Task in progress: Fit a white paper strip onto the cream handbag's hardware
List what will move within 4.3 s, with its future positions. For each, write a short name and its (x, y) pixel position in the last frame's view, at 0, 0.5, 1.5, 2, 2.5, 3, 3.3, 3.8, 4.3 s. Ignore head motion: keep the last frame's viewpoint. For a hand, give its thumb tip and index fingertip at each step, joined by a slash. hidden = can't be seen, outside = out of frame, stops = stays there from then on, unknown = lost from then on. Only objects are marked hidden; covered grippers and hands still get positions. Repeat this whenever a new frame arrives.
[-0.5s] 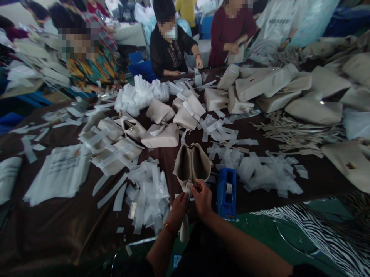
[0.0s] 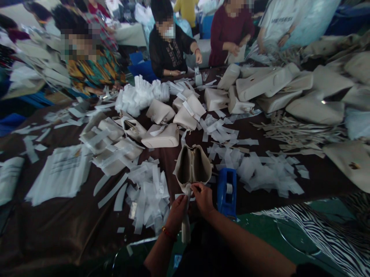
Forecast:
right hand: (191, 186)/(190, 187) (192, 185)/(195, 186) (233, 208)/(232, 210) (231, 222)/(228, 224) (217, 226)/(220, 235) (192, 193)/(193, 196) (196, 198)/(196, 198) (194, 196)/(194, 194) (193, 196)/(195, 196)

